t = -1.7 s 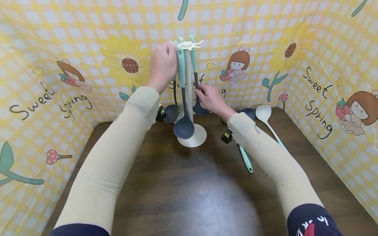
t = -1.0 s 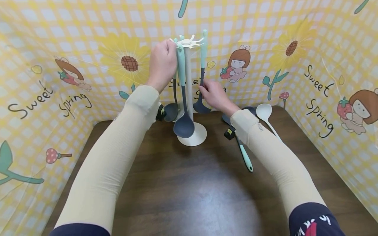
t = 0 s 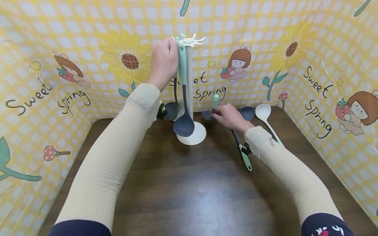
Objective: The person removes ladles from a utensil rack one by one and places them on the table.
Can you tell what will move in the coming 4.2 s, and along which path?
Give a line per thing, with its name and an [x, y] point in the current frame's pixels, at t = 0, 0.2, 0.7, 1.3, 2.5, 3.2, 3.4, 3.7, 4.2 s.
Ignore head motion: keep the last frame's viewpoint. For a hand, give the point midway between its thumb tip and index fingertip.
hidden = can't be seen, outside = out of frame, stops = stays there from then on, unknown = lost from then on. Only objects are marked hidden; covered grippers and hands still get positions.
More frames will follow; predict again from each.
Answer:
dark ladle with mint handle: [213, 109] [213, 113] [216, 127] [219, 137] [220, 141] stops
right hand: [205, 115] [205, 118] [209, 125] [212, 133] [208, 136] [202, 100] [202, 80] [200, 53] [195, 49]

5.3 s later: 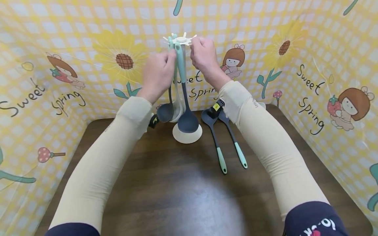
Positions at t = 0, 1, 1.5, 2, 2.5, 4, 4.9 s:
dark ladle with mint handle: [184, 92] [184, 92] [178, 93] [149, 106] [122, 111] [119, 135] [118, 148]
left hand: [166, 61] [178, 89] [171, 92] [144, 107] [119, 111] [122, 139] [119, 153]

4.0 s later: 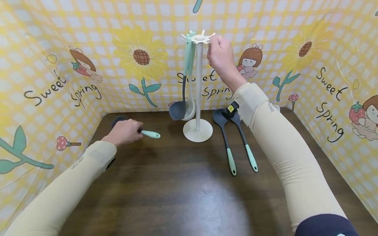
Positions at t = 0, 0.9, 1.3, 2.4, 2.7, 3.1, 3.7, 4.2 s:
dark ladle with mint handle: [133, 130] [132, 143] [129, 145] [113, 146] [113, 146] [113, 146] [115, 133] [115, 133]
left hand: [135, 134] [131, 147] [126, 147] [107, 148] [106, 148] [110, 147] [151, 115] [174, 80]

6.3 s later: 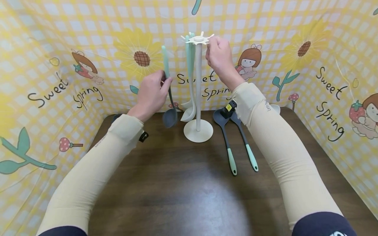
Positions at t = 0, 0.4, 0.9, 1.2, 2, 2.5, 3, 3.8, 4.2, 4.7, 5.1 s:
dark ladle with mint handle: [169, 88] [153, 100] [141, 105] [141, 107] [155, 134] [153, 143] [148, 143] [142, 143] stops
left hand: [164, 81] [150, 94] [137, 101] [138, 104] [156, 139] [150, 152] [143, 153] [139, 151] [137, 152] [139, 150] [138, 147]

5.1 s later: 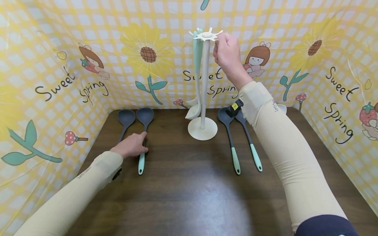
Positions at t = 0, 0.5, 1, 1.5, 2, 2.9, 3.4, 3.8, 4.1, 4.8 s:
white ladle with mint handle: [197, 77] [197, 77] [197, 77] [197, 77] [197, 77] [197, 77] [197, 78] [193, 76] [188, 75] [171, 87]
left hand: [142, 143] [157, 126] [154, 137] [140, 140] [146, 131] [190, 87] [191, 85] [189, 84] [184, 84] [168, 96]

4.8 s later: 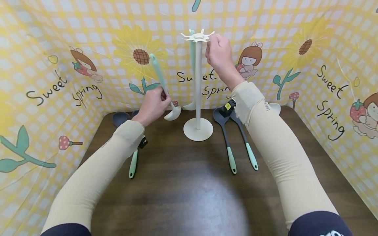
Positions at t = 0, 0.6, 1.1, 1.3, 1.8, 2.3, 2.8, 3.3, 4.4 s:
white ladle with mint handle: [165, 88] [160, 105] [161, 114] [162, 120] [162, 137] [159, 141] stops
left hand: [162, 97] [154, 110] [154, 118] [156, 123] [157, 136] [155, 137] [154, 136] [158, 132] [178, 96]

